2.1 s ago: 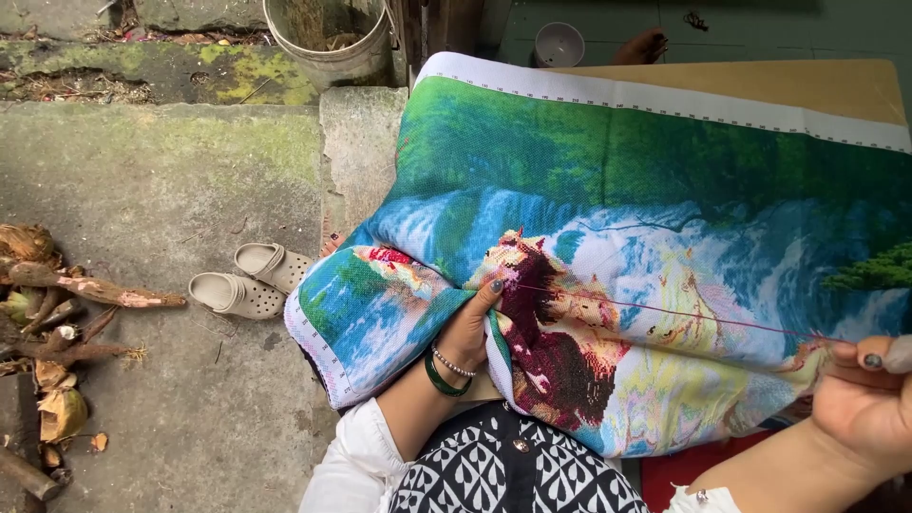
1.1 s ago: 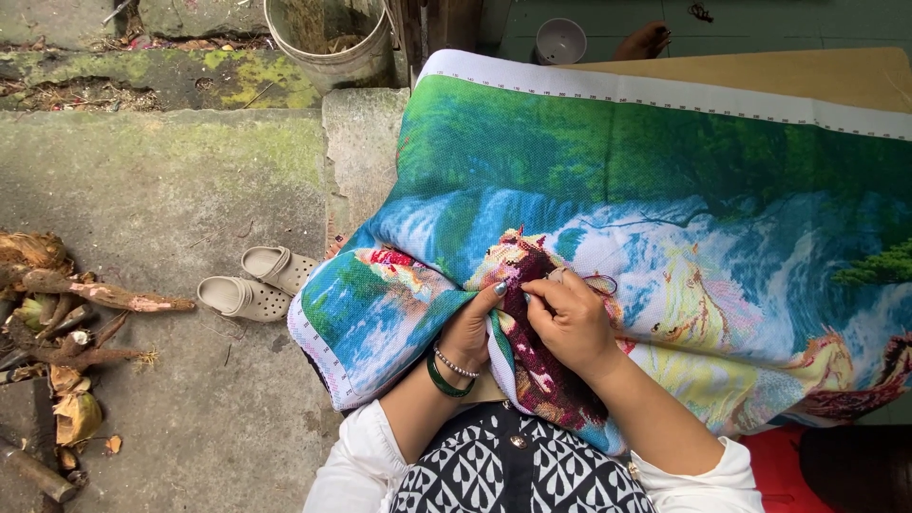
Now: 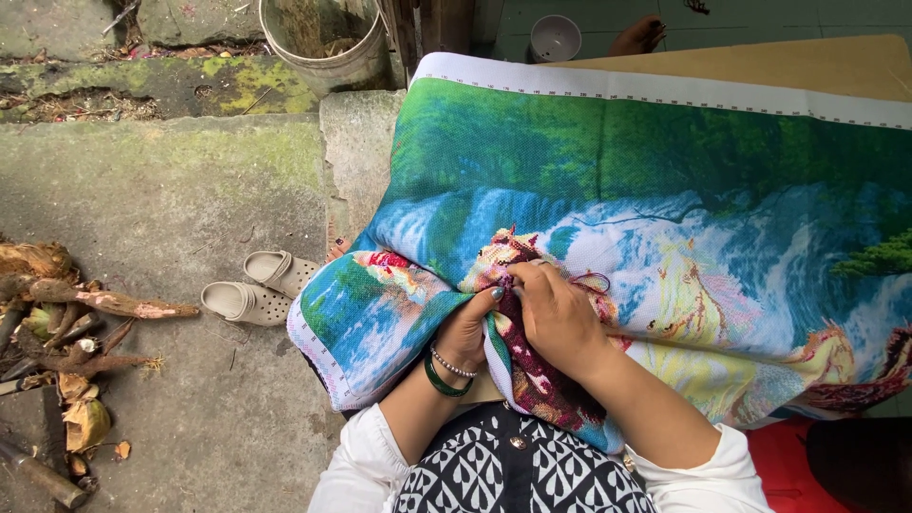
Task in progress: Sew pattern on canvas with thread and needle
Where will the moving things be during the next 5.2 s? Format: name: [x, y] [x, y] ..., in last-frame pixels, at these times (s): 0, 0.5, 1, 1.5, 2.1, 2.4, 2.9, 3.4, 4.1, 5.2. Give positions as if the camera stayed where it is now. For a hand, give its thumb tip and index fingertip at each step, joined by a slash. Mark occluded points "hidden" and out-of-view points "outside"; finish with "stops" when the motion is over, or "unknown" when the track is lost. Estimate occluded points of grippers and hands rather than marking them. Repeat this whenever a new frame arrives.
needle with dark red thread: [510, 281] [579, 315] [757, 294] [513, 285] [516, 283] [515, 287] [514, 287] [499, 291] [693, 277] [511, 284]
left hand: [511, 301]/[506, 293] [503, 291]/[508, 278] [499, 285]/[509, 273] [510, 298]/[503, 286] [518, 291]/[506, 289] [521, 290]/[512, 279] [520, 293]/[512, 280] [502, 293]/[513, 293] [499, 288]/[516, 277] [511, 297]/[503, 288]
right hand: [521, 289]/[510, 270] [652, 326]/[615, 307] [820, 298]/[835, 300] [528, 296]/[519, 289] [529, 290]/[521, 285] [530, 288]/[521, 284] [524, 287]/[519, 284] [503, 299]/[486, 309] [736, 272]/[721, 262] [520, 290]/[517, 285]

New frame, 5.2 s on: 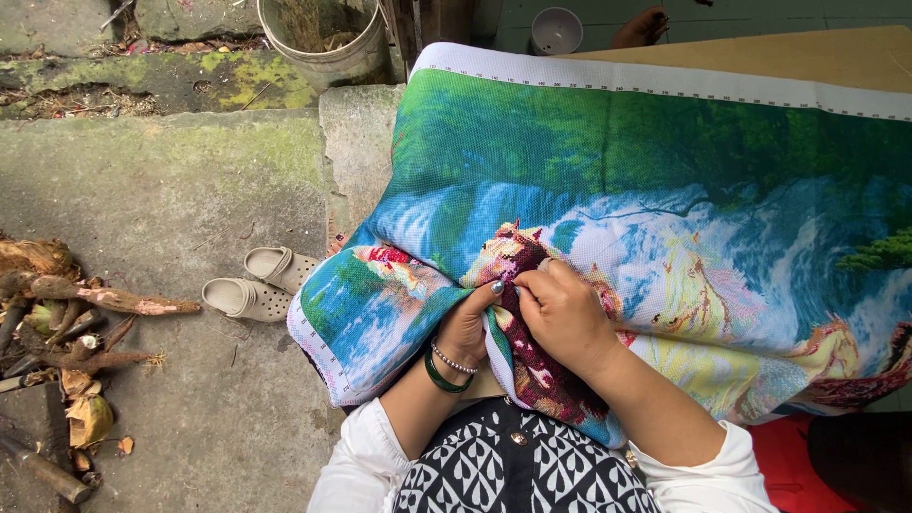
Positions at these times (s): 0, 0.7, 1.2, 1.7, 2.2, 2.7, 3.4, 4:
needle with dark red thread: [512, 282] [503, 298] [506, 299] [507, 297] [509, 295] [510, 294] [509, 278] [644, 216]
left hand: [511, 294]/[504, 286] [496, 280]/[506, 286] [521, 267]/[532, 271] [521, 278]/[527, 288] [518, 272]/[522, 282] [524, 269]/[524, 283] [509, 274]/[524, 273] [505, 277]/[523, 266]
right hand: [521, 288]/[518, 283] [506, 300]/[523, 293] [506, 300]/[518, 293] [510, 298]/[518, 293] [510, 299]/[516, 292] [513, 297]/[519, 293] [510, 285]/[536, 245] [701, 178]/[708, 178]

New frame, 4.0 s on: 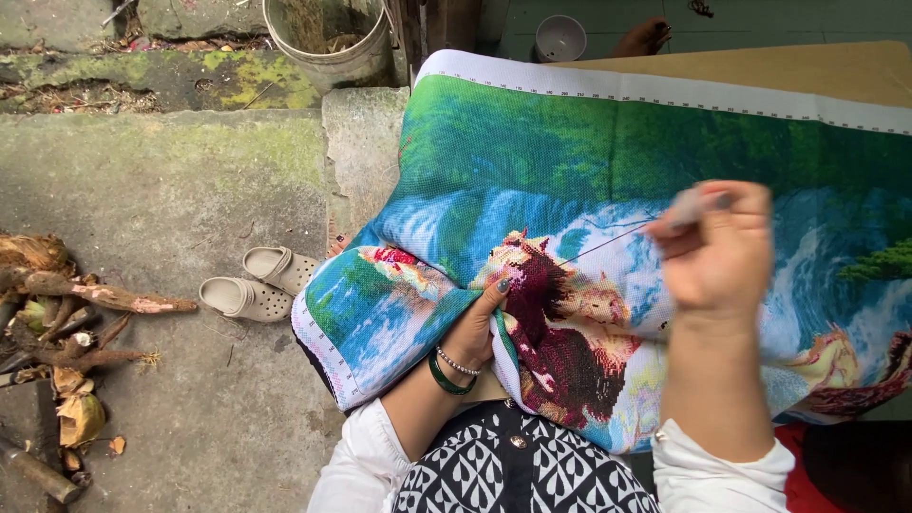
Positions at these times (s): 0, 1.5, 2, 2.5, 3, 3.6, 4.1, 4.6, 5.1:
needle with dark red thread: [648, 225] [519, 287] [521, 288] [523, 289] [522, 292] [520, 281] [525, 298] [784, 284] [522, 286]
left hand: [507, 283]/[525, 273] [544, 277]/[524, 294] [531, 284]/[515, 293] [527, 286]/[511, 300] [530, 280]/[512, 295] [528, 291]/[515, 301] [509, 285]/[507, 301] [505, 280]/[522, 272] [524, 290]/[510, 290]
right hand: [705, 189]/[712, 190] [534, 294]/[524, 290] [535, 293]/[526, 289] [540, 286]/[529, 289] [537, 288]/[527, 289] [537, 287]/[527, 277] [559, 318]/[545, 312] [867, 284]/[873, 284] [535, 295]/[527, 286]

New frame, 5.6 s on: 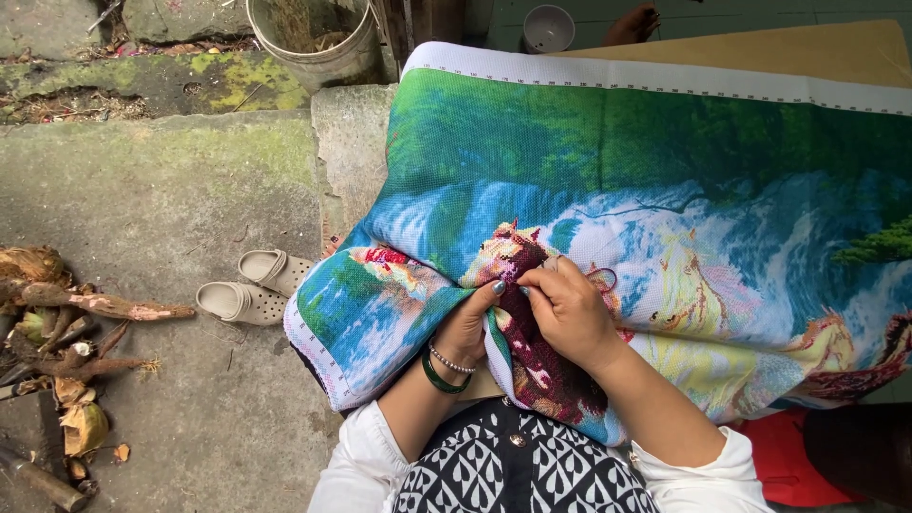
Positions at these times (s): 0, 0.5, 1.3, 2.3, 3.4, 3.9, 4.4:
needle with dark red thread: [514, 284] [515, 285] [641, 315] [522, 280] [506, 287] [511, 290] [514, 289]
left hand: [530, 277]/[512, 279] [519, 293]/[510, 280] [502, 286]/[523, 286] [520, 299]/[518, 283] [522, 294]/[517, 274] [531, 308]/[522, 286] [532, 307]/[520, 285]
right hand: [529, 285]/[520, 281] [527, 280]/[521, 281] [680, 328]/[657, 325] [538, 289]/[528, 285] [518, 268]/[521, 287] [522, 270]/[527, 294] [524, 270]/[530, 293]

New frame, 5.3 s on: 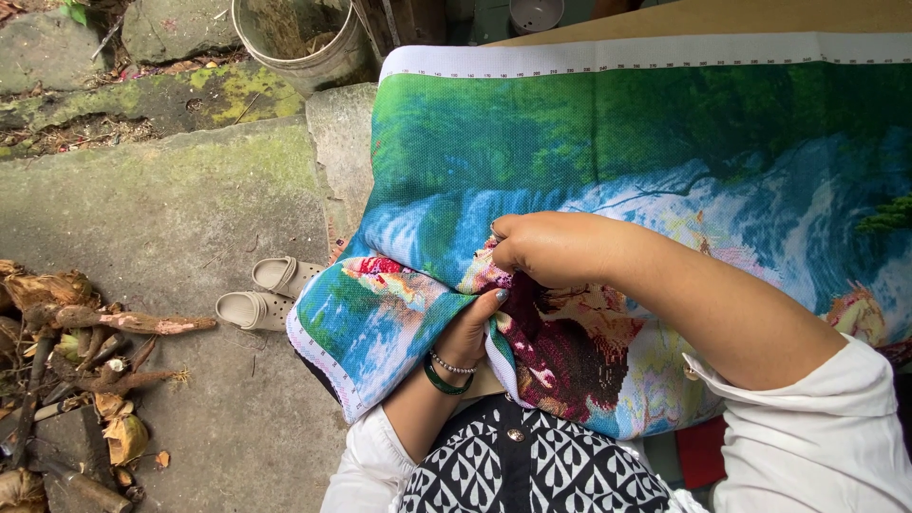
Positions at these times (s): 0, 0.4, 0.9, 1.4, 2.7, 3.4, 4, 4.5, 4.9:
needle with dark red thread: [504, 275] [503, 275] [502, 278] [503, 279] [697, 368] [517, 277] [512, 282] stops
left hand: [526, 283]/[510, 263] [526, 280]/[515, 264] [536, 292]/[526, 284] [525, 281]/[517, 285] [490, 271]/[512, 254] [522, 285]/[512, 269] [515, 281]/[510, 265] [528, 287]/[515, 270] [523, 286]/[512, 269]
right hand: [518, 259]/[522, 275] [523, 257]/[528, 277] [526, 251]/[527, 276] [518, 259]/[527, 278] [761, 363]/[762, 357] [538, 281]/[519, 277] [531, 289]/[522, 287] [533, 284]/[523, 281] [534, 280]/[523, 284]

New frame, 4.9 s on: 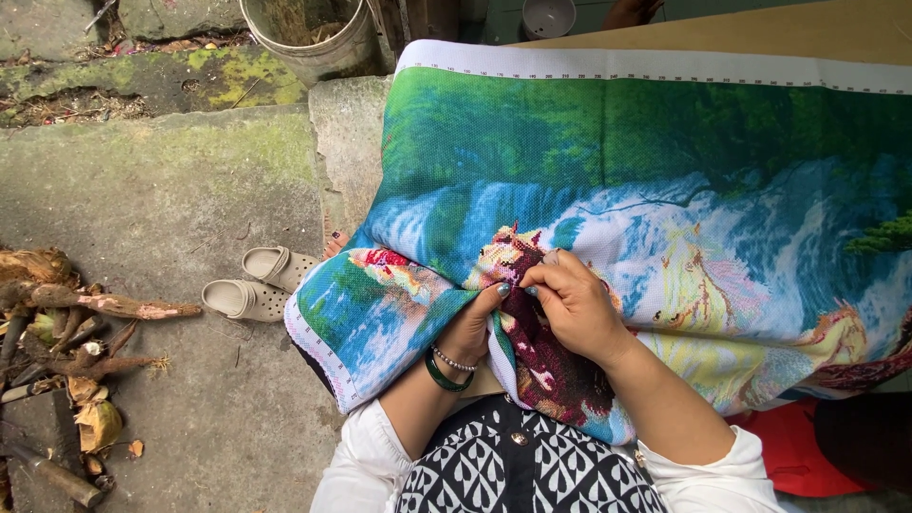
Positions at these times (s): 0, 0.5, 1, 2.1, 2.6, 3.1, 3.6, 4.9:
left hand: [524, 288]/[513, 271] [522, 300]/[517, 285] [505, 290]/[515, 283] [521, 289]/[514, 268] [518, 282]/[508, 261] [519, 284]/[514, 272] [522, 288]/[514, 275] [502, 278]/[524, 276]
right hand: [536, 282]/[525, 286] [536, 282]/[532, 274] [551, 311]/[536, 302] [535, 292]/[525, 288] [535, 289]/[525, 286] stops

